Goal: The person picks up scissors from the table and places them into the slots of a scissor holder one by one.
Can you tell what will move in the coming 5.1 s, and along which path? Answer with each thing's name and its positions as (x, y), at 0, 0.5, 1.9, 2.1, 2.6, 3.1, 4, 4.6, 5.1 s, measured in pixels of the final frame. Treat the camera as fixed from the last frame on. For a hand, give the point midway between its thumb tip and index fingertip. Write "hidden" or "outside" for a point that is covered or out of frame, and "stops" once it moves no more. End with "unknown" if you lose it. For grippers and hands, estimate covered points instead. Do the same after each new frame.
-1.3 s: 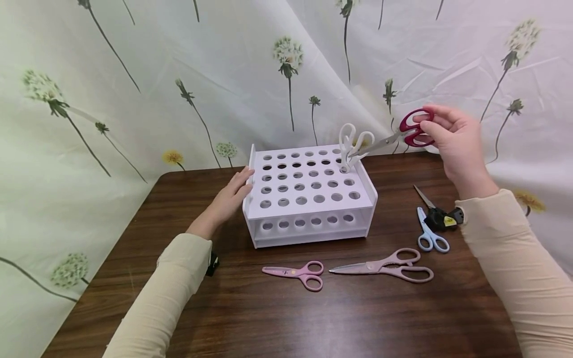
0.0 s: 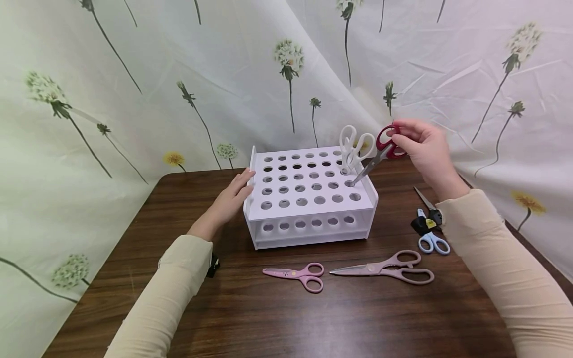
red-handled scissors: (380, 156) (373, 158) (356, 172) stops
right hand: (378, 129) (370, 132) (344, 156) (344, 157) (352, 153) (362, 151) (380, 152) (394, 156) (405, 159)

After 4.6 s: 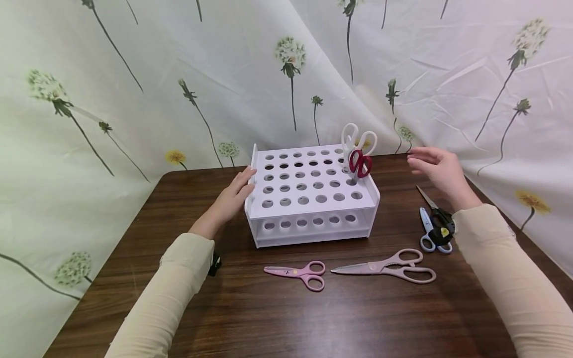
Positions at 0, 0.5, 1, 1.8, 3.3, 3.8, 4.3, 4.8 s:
right hand: (396, 155) (407, 158) (418, 165) (429, 176) (431, 203) (431, 207) (433, 212) (433, 212)

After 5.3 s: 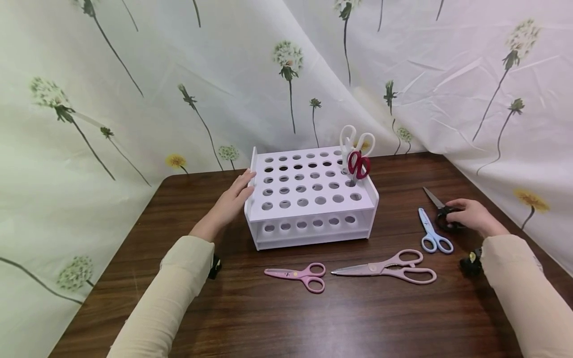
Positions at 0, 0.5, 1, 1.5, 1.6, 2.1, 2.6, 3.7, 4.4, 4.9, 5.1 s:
black-handled scissors: (441, 208) (446, 195) (449, 175) (450, 150) (449, 146) (445, 131) (430, 119) (397, 125) (385, 136) (380, 150) (378, 154)
right hand: (435, 212) (442, 195) (444, 177) (447, 152) (447, 150) (444, 137) (434, 126) (413, 116) (398, 126) (389, 132) (385, 133)

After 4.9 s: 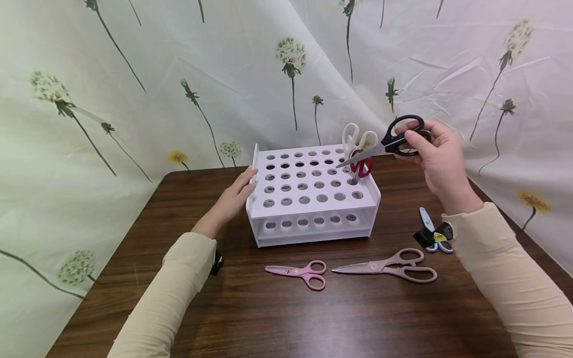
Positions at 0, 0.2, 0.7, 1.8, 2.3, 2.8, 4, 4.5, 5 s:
black-handled scissors: (383, 148) (381, 152) (383, 160) (376, 168) (371, 174) (366, 179) (359, 188) stops
right hand: (393, 131) (389, 131) (385, 134) (371, 147) (364, 152) (357, 161) (360, 162) (371, 163) (387, 167)

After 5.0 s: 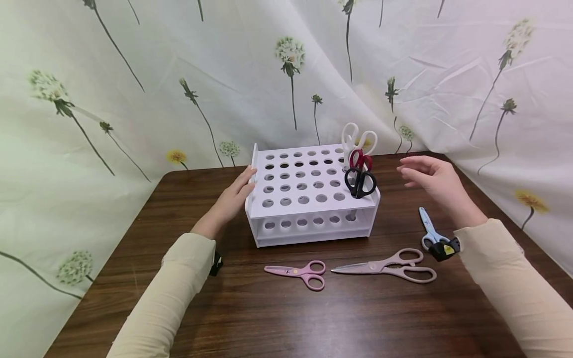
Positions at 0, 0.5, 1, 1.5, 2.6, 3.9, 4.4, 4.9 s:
right hand: (387, 167) (401, 175) (409, 184) (417, 195) (422, 206) (413, 215) (414, 219) (414, 227)

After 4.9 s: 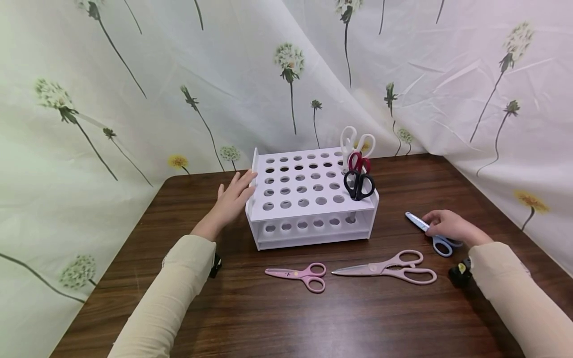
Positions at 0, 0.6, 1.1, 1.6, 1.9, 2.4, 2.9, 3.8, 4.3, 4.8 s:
light blue scissors: (432, 233) (429, 217) (424, 199) (426, 183) (423, 178) (418, 169) (405, 161) (381, 158) (375, 159) (363, 163)
right hand: (413, 228) (410, 212) (407, 194) (409, 177) (407, 174) (403, 169) (395, 155) (382, 142) (369, 150) (356, 153)

